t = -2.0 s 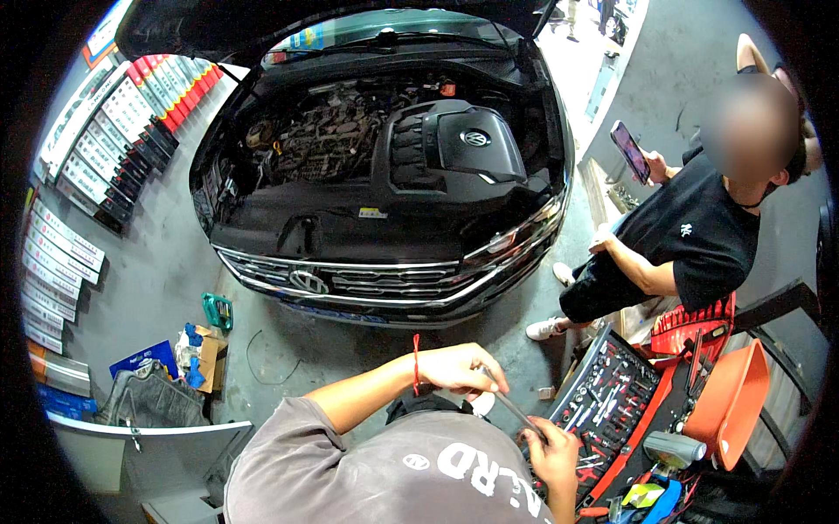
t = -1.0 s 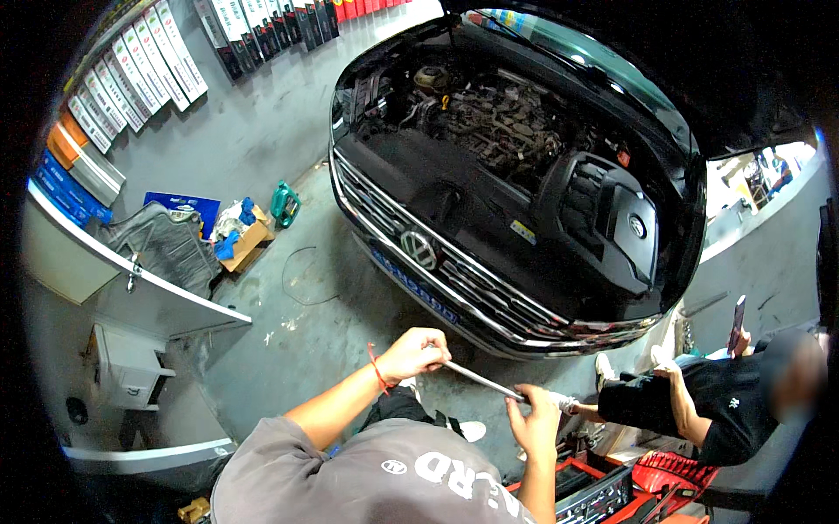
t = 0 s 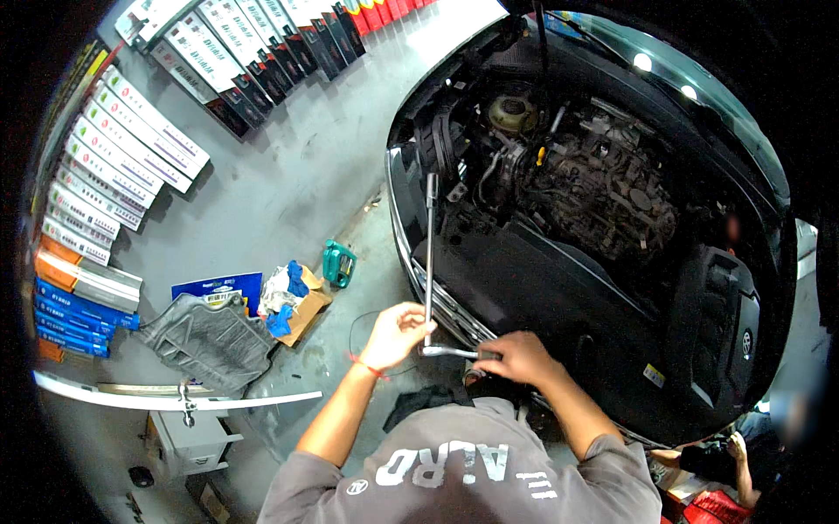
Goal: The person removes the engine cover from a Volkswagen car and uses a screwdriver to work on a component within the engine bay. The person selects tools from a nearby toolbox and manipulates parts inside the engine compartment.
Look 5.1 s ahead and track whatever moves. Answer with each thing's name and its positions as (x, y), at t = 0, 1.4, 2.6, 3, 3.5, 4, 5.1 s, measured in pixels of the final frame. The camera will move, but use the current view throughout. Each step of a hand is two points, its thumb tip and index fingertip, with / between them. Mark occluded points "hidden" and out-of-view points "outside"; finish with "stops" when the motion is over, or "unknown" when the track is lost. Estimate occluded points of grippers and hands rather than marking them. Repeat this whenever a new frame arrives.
large ratchet wrench with long extension and socket: (429, 295) (447, 230) (444, 217) stops
left hand: (432, 329)/(430, 315) (450, 259)/(437, 260) (434, 182)/(433, 161) (433, 181)/(432, 165) (433, 179)/(433, 163) (432, 178)/(430, 162) (439, 176)/(433, 163)
right hand: (477, 367)/(486, 354) (502, 282)/(520, 265) (568, 300)/(585, 302) (567, 303)/(583, 304) (563, 303)/(581, 304) (560, 307)/(578, 306) (582, 175)/(580, 165)

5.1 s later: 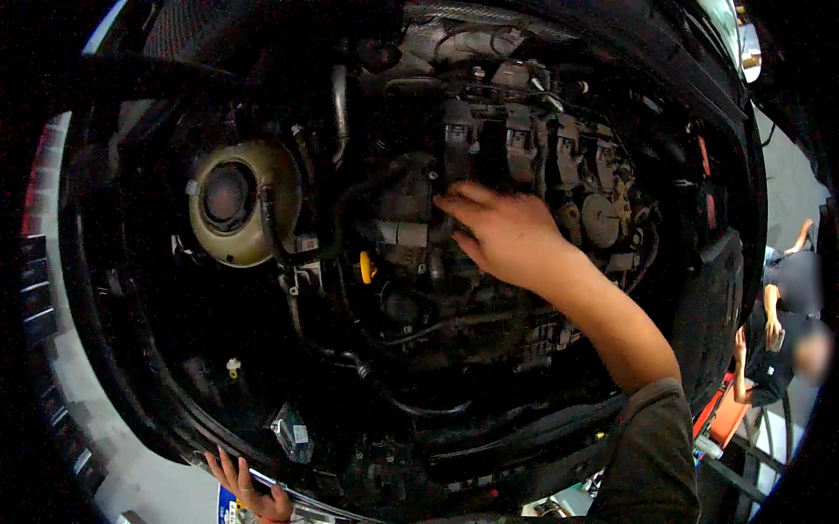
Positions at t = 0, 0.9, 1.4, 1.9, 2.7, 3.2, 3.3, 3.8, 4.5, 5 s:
left hand: (280, 485)/(245, 459) (278, 486)/(242, 458) (263, 465)/(236, 445) (235, 430)/(209, 407) (578, 523)/(593, 519) outside unknown
right hand: (467, 238)/(450, 207) (478, 270)/(451, 231) (552, 469)/(554, 460) outside outside unknown

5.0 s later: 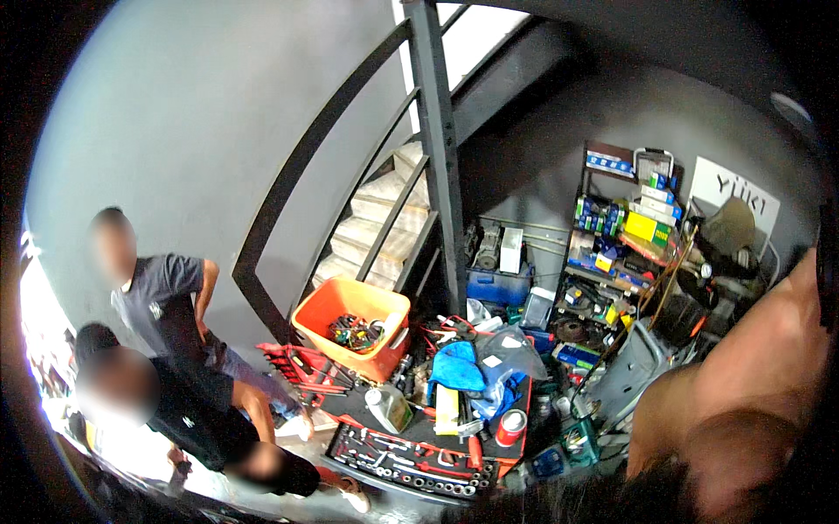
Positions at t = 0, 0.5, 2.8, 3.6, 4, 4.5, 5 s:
black tool cart drawer with socket set: (409, 464) (409, 464) (402, 473) (406, 483) (396, 487) stops
small chrome ratchet with dark handle: hidden hidden (392, 481) (392, 481) (392, 481) (376, 481) (364, 471)
left hand: (245, 414)/(269, 410) (251, 412)/(274, 408) (219, 494)/(240, 479) outside/(391, 522) outside outside outside/(388, 521)
right hand: (514, 132)/(520, 108) (504, 135)/(510, 113) (435, 520)/(436, 504) (465, 477)/(466, 470) (434, 489)/(440, 483) (440, 479)/(446, 471) (435, 481)/(440, 473)

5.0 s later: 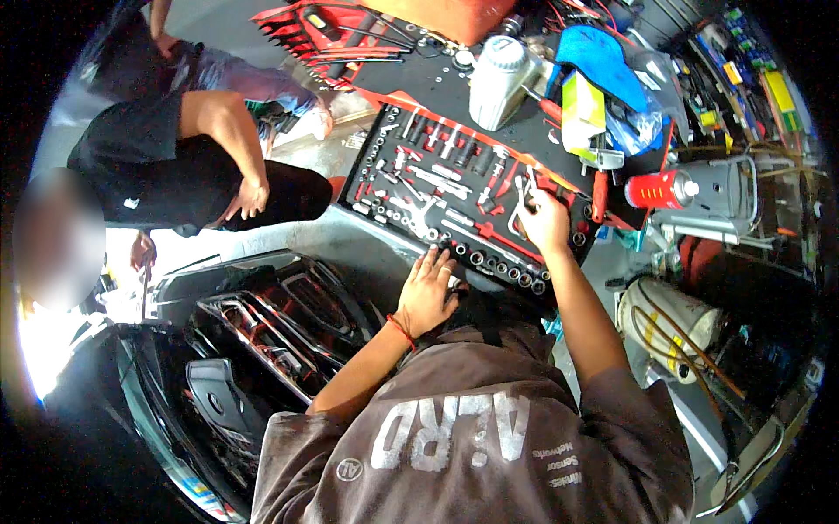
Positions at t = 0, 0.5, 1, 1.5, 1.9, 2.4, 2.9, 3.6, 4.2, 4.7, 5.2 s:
small chrome ratchet with dark handle: (526, 196) (491, 231) (405, 280) (452, 228) (579, 114) (583, 118) (572, 127) outside outside outside outside
short chrome socket extension: (532, 178) (532, 178) (539, 188) (513, 202) (532, 187) hidden hidden hidden hidden hidden hidden
orange and black handled screwdriver: hidden hidden hidden hidden hidden hidden hidden hidden (624, 40) (606, 61) (614, 51)
left hand: (456, 294)/(454, 260) (451, 253)/(457, 250) (390, 273)/(400, 273) (415, 244)/(425, 247) (482, 201)/(478, 193) outside outside unknown
right hand: (525, 205)/(532, 195) (475, 278)/(473, 261) (556, 181)/(545, 172) (510, 206)/(510, 200) (531, 230)/(535, 211) (549, 236)/(550, 219) (570, 222)/(571, 216) outside (601, 45)/(600, 65) (582, 69)/(581, 83) (593, 59)/(587, 73)

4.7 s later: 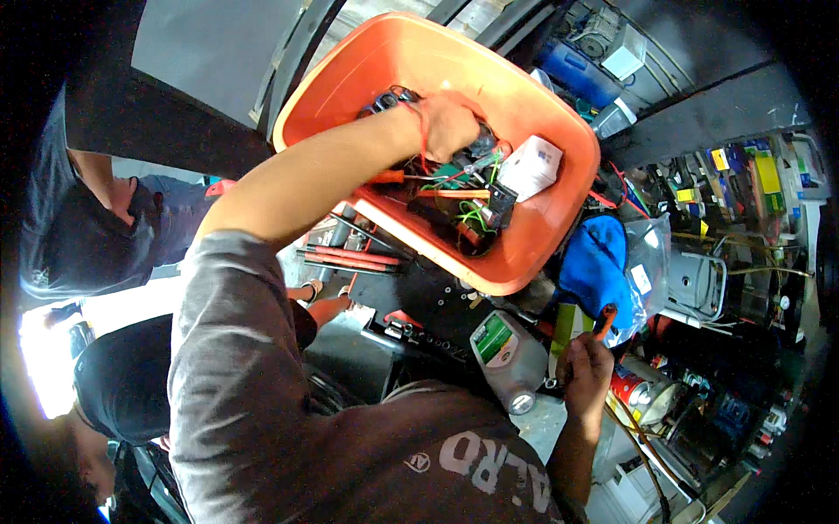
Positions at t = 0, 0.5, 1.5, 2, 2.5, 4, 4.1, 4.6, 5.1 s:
small chrome ratchet with dark handle: (569, 367) (575, 369) (486, 510) outside outside outside outside outside outside
orange and black handled screwdriver: (602, 327) (613, 329) (517, 481) outside outside hidden hidden hidden hidden
black handled hand tool: (477, 141) (393, 95) (476, 515) hidden hidden hidden hidden hidden hidden
left hand: (449, 152)/(452, 143) (386, 107)/(393, 90) (497, 511)/(471, 502) outside outside outside outside outside outside
right hand: (576, 339)/(571, 354) (589, 341)/(579, 355) (498, 511)/(483, 509) outside outside outside outside outside outside

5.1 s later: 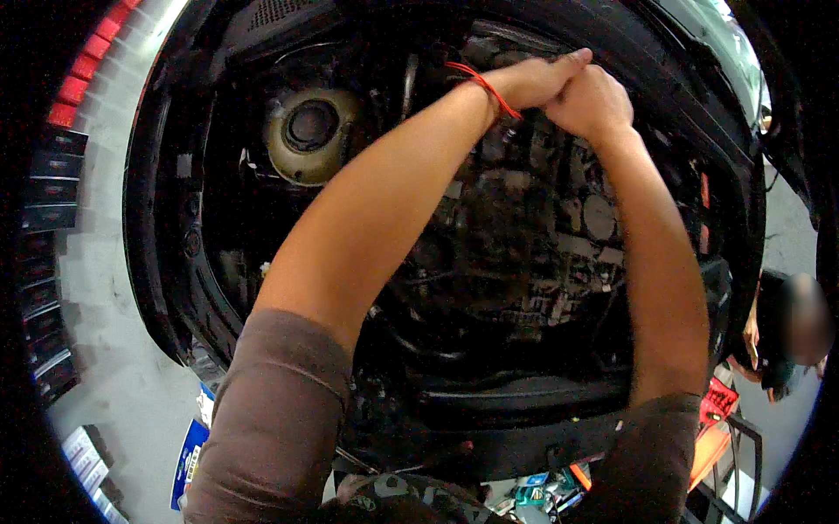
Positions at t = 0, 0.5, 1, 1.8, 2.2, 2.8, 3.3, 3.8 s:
small chrome ratchet with dark handle: (553, 71) (557, 72) (574, 76) hidden hidden (521, 75) (506, 91) (492, 84)
left hand: (588, 57)/(568, 82) (561, 92)/(550, 90) (560, 124)/(545, 95) (535, 102)/(527, 84) (531, 105)/(532, 92) (505, 126)/(510, 103) (500, 134)/(504, 116) (496, 132)/(500, 120)
right hand: (550, 96)/(566, 88) (557, 87)/(563, 78) (579, 85)/(571, 76) (531, 86)/(531, 71) (529, 77)/(528, 59) (522, 90)/(523, 73) (512, 82)/(513, 63) (506, 77)/(509, 64)

